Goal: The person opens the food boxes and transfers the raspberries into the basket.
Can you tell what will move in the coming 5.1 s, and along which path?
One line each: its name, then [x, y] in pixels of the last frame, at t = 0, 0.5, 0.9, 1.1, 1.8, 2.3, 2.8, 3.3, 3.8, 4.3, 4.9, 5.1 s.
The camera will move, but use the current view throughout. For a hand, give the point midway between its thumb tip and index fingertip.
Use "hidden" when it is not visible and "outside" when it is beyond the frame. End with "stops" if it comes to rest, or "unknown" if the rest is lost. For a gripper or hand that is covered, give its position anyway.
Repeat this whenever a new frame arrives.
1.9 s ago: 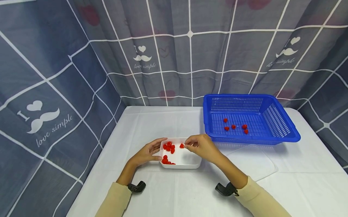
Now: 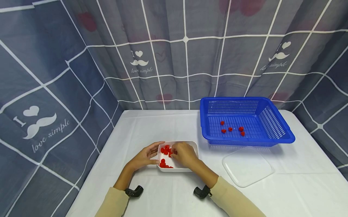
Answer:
red raspberry: [170, 155] [170, 155] [170, 154] [170, 153] [173, 143] [180, 135] [186, 130] [196, 128] [215, 125] [229, 122] [235, 127] [235, 127]
right hand: [170, 156] [170, 159] [170, 158] [171, 156] [174, 147] [181, 139] [187, 134] [199, 131] [218, 127] [232, 124] [238, 129] [239, 130]

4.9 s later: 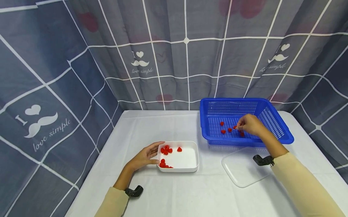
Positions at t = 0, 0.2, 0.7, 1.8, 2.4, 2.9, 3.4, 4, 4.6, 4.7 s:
right hand: [238, 129] [239, 130] [239, 133] [231, 125] [210, 137] [189, 151] [174, 156] [167, 161] [163, 161] [162, 161]

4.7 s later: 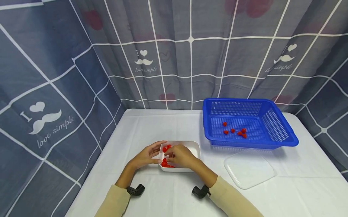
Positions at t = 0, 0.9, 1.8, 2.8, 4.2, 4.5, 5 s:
red raspberry: [165, 160] [166, 160] [170, 155] [175, 143] [189, 131] [191, 129] [198, 129]
right hand: [164, 161] [165, 162] [170, 156] [175, 144] [189, 133] [191, 131] [198, 130]

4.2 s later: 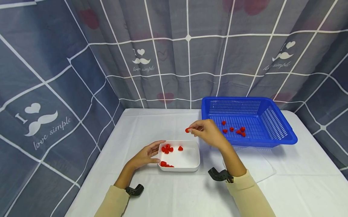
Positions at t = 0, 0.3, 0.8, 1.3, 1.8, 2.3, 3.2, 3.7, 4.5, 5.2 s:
red raspberry: [187, 130] [190, 129] [197, 129] [207, 128] [223, 125] [235, 123] [249, 126] [250, 129] [257, 135] [257, 135]
right hand: [187, 132] [190, 130] [197, 130] [209, 129] [225, 126] [238, 123] [251, 127] [252, 130] [253, 129] [247, 123]

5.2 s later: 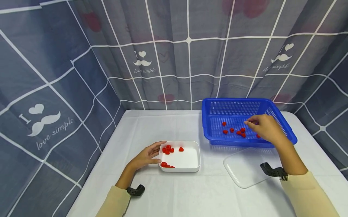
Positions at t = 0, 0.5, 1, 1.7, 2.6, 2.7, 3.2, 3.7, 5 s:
right hand: [247, 124] [237, 126] [221, 134] [196, 148] [178, 153] stops

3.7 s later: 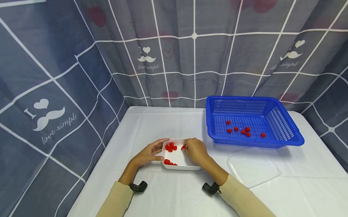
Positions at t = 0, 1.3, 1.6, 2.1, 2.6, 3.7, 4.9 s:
red raspberry: [184, 147] [180, 147] [180, 145] [183, 141] [188, 136] [209, 122] [220, 124]
right hand: [183, 150] [180, 150] [180, 148] [182, 144] [188, 139] [210, 125] [221, 126]

